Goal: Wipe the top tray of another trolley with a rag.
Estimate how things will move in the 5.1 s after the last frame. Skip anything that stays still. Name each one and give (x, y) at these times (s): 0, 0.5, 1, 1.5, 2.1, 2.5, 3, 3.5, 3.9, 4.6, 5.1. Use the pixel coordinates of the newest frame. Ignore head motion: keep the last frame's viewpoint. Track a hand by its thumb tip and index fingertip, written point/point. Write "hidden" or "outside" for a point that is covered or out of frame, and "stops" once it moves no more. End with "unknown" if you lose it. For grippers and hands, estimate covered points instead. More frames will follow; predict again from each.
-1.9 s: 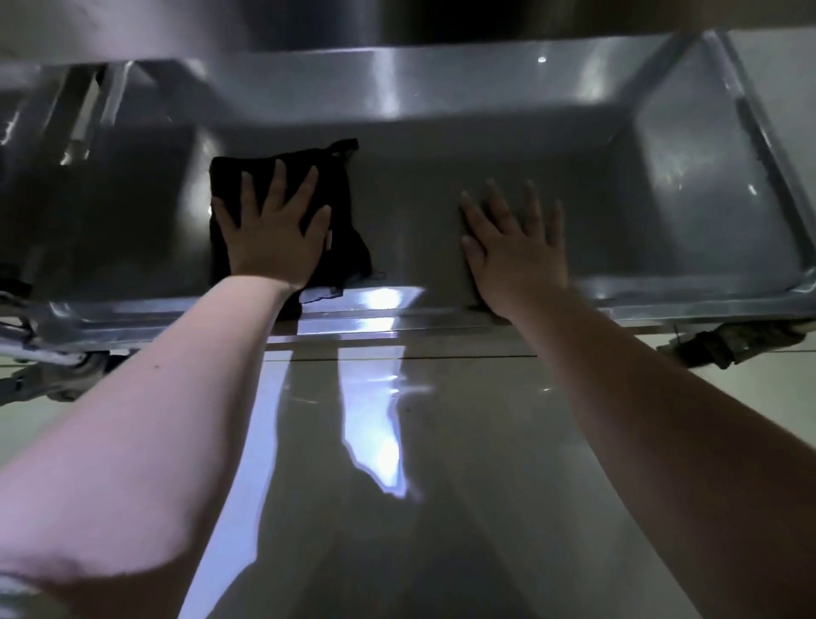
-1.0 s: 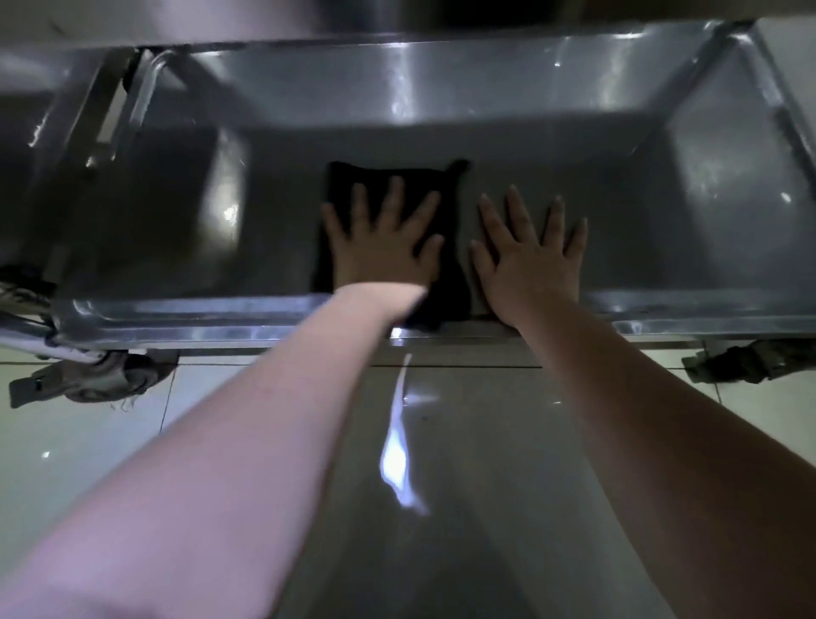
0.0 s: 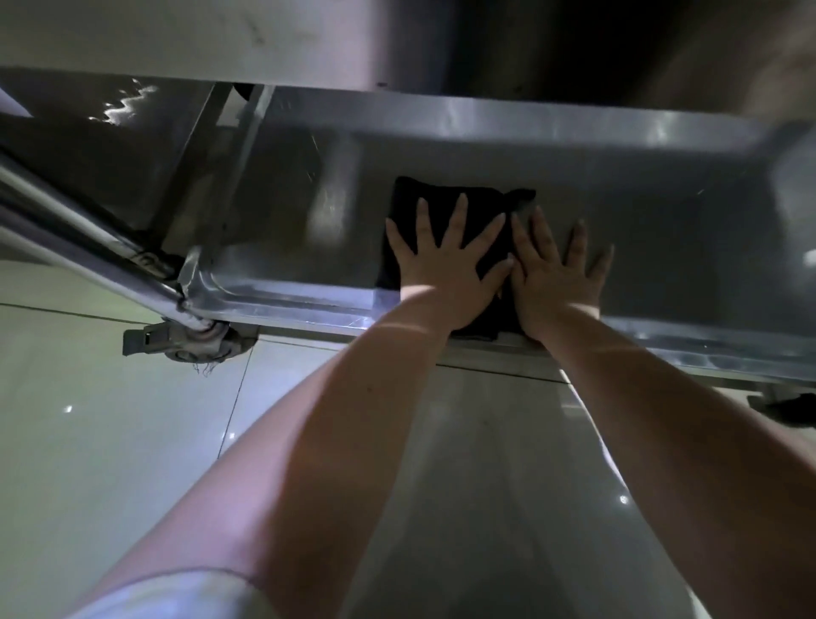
dark grey rag: (453, 258) (380, 240) (277, 233) (351, 246) (413, 266) (247, 251) (249, 252) (565, 271) (445, 251) (660, 295) (667, 301)
left hand: (512, 263)/(503, 215) (437, 244)/(416, 193) (324, 236)/(306, 190) (395, 260)/(384, 204) (462, 283)/(450, 225) (294, 256)/(272, 208) (308, 257)/(279, 211) (627, 297)/(614, 233) (493, 271)/(475, 214) (720, 321)/(702, 257) (571, 300)/(597, 251)
right hand: (511, 258)/(517, 213) (484, 263)/(496, 219) (485, 266)/(489, 223) (484, 268)/(489, 224) (479, 265)/(484, 223) (478, 263)/(483, 220) (629, 283)/(640, 239) (657, 266)/(658, 231) (672, 264)/(659, 238) (794, 234)/(749, 229) (599, 311)/(612, 254)

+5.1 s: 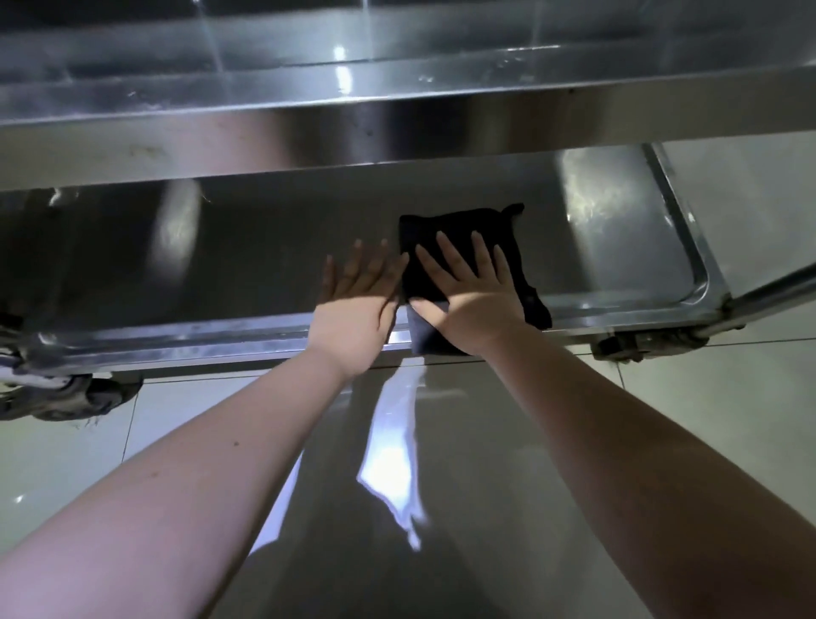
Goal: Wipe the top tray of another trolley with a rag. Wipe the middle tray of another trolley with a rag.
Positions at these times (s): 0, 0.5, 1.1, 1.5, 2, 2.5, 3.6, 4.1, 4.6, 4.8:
dark grey rag: (469, 278) (475, 266) (219, 327) hidden hidden hidden hidden hidden hidden hidden
left hand: (388, 293)/(399, 247) (413, 264)/(426, 251) (166, 292)/(167, 275) unknown
right hand: (414, 298)/(422, 246) (438, 323)/(456, 303) (263, 305)/(275, 273) unknown

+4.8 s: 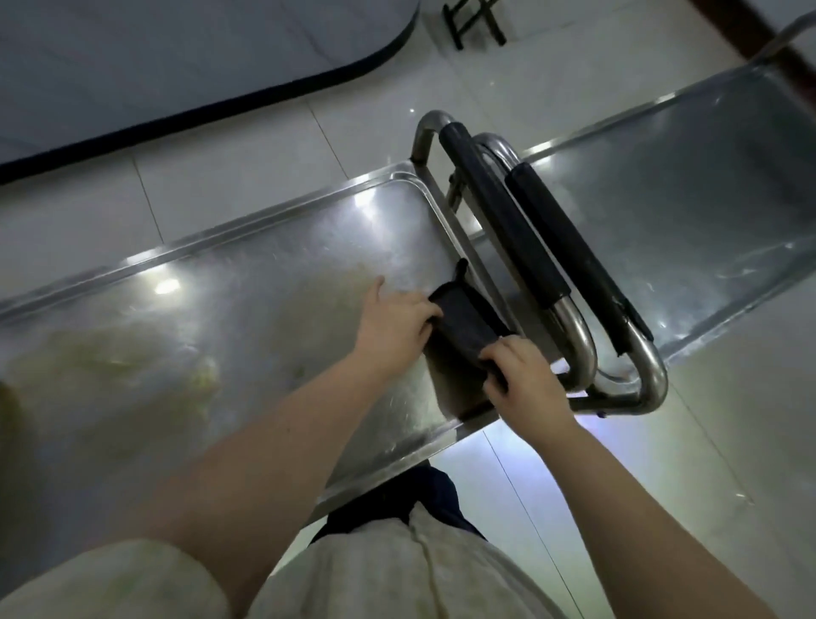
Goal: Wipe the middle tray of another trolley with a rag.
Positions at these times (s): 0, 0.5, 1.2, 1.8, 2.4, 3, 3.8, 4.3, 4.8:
dark grey rag: (469, 325) (461, 364) (429, 366) (464, 351) (346, 346) (303, 330) (370, 273) (275, 280) (416, 211)
left hand: (426, 322)/(439, 311) (299, 373)/(288, 336) (243, 367)/(232, 333) (242, 367)/(232, 334) (237, 365)/(227, 331) (233, 364)/(224, 330) (223, 329)/(205, 299) (218, 324)/(198, 295) (226, 318)/(206, 288)
right hand: (495, 383)/(484, 363) (434, 363)/(428, 320) (385, 378)/(388, 335) (428, 351)/(435, 313) (310, 364)/(304, 323) (256, 344)/(261, 302) (335, 281)/(335, 245) (232, 299)/(228, 260) (379, 205)/(398, 180)

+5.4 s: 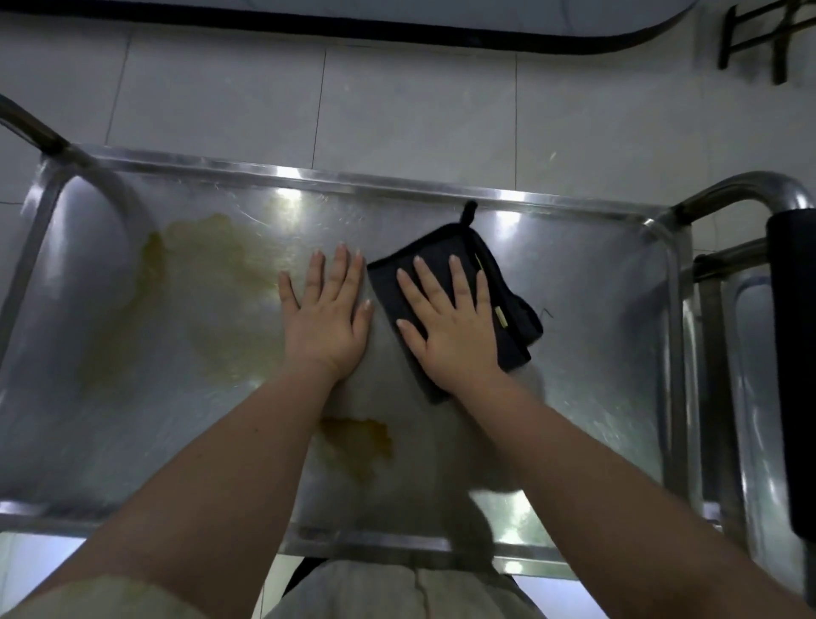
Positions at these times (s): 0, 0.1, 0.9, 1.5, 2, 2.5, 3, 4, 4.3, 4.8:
dark grey rag: (453, 309) (458, 383) (481, 440) (512, 295) (518, 457) (561, 282) (593, 408) (463, 440) (554, 436) (387, 421)
left hand: (363, 296)/(351, 250) (363, 298)/(353, 251) (384, 306)/(369, 256) (394, 317)/(372, 259) (418, 332)/(417, 284) (418, 330)/(416, 282) (420, 330)/(418, 282) (416, 330)/(415, 284) (310, 345)/(311, 298) (200, 383)/(213, 335)
right hand: (402, 319)/(408, 272) (409, 402)/(410, 351) (428, 440)/(445, 391) (466, 282)/(489, 244) (468, 446)/(486, 400) (518, 274)/(537, 236) (544, 395)/(563, 350) (405, 444)/(419, 390) (513, 431)/(531, 384) (335, 412)/(364, 365)

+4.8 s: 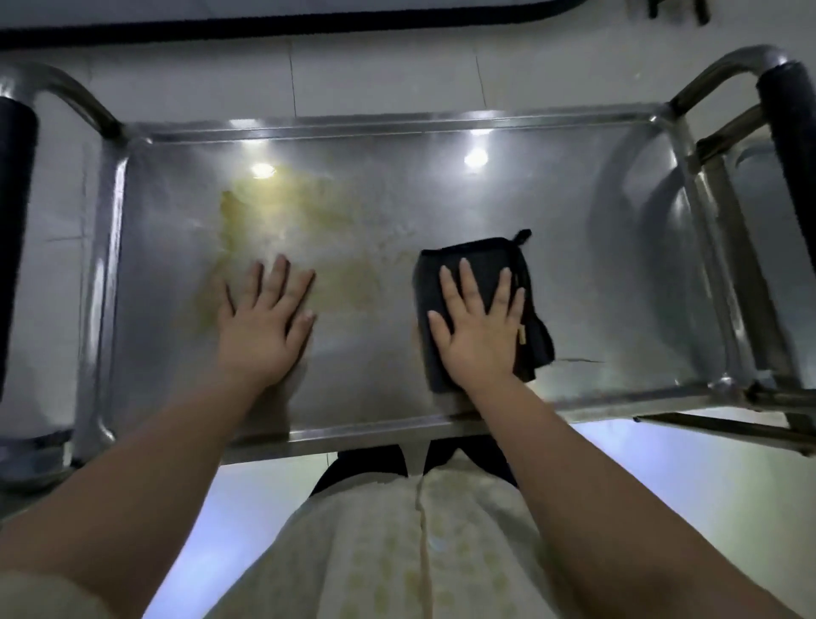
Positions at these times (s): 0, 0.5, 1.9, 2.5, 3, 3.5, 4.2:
dark grey rag: (481, 313) (558, 324) (342, 340) (221, 329) (345, 323) (157, 370) (226, 375)
left hand: (309, 312)/(306, 272) (308, 311)/(307, 270) (334, 313)/(326, 268) (263, 327)/(258, 282) (390, 328)/(385, 283) (204, 364)/(196, 317) (277, 375)/(260, 322)
right hand: (434, 314)/(448, 272) (519, 311)/(546, 283) (396, 311)/(403, 274) (416, 318)/(425, 279) (421, 317)/(427, 279) (413, 327)/(422, 286) (418, 324)/(428, 284)

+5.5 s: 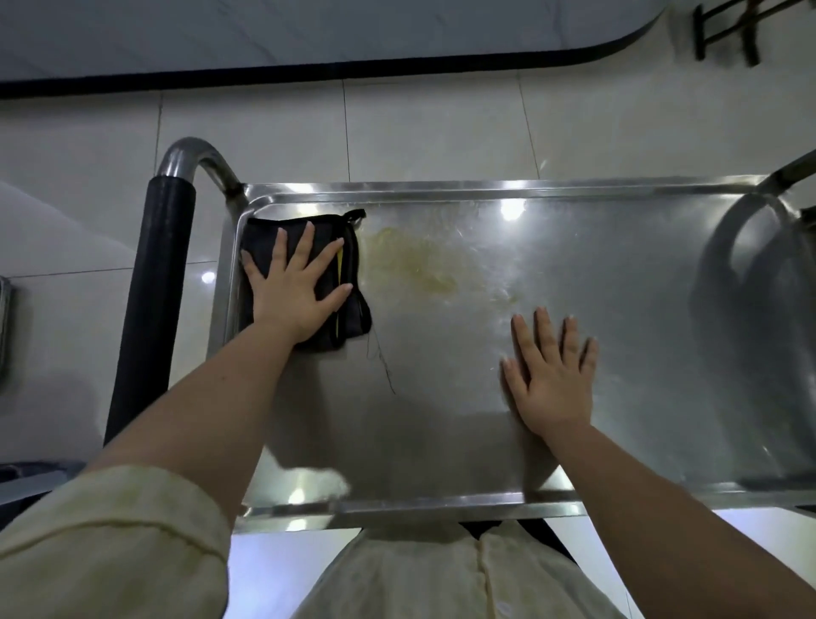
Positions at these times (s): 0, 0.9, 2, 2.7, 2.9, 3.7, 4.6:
dark grey rag: (302, 281) (477, 243) (388, 275) (508, 240) (407, 244) (356, 247) (453, 354)
left hand: (348, 284)/(336, 241) (527, 251)/(513, 208) (438, 277)/(415, 236) (556, 251)/(543, 209) (451, 249)/(436, 208) (399, 251)/(383, 208) (495, 372)/(484, 317)
right hand: (509, 357)/(522, 317) (570, 338)/(581, 299) (569, 340)/(586, 300) (569, 342)/(585, 301) (570, 341)/(584, 300) (570, 342)/(577, 303) (571, 341)/(577, 302)

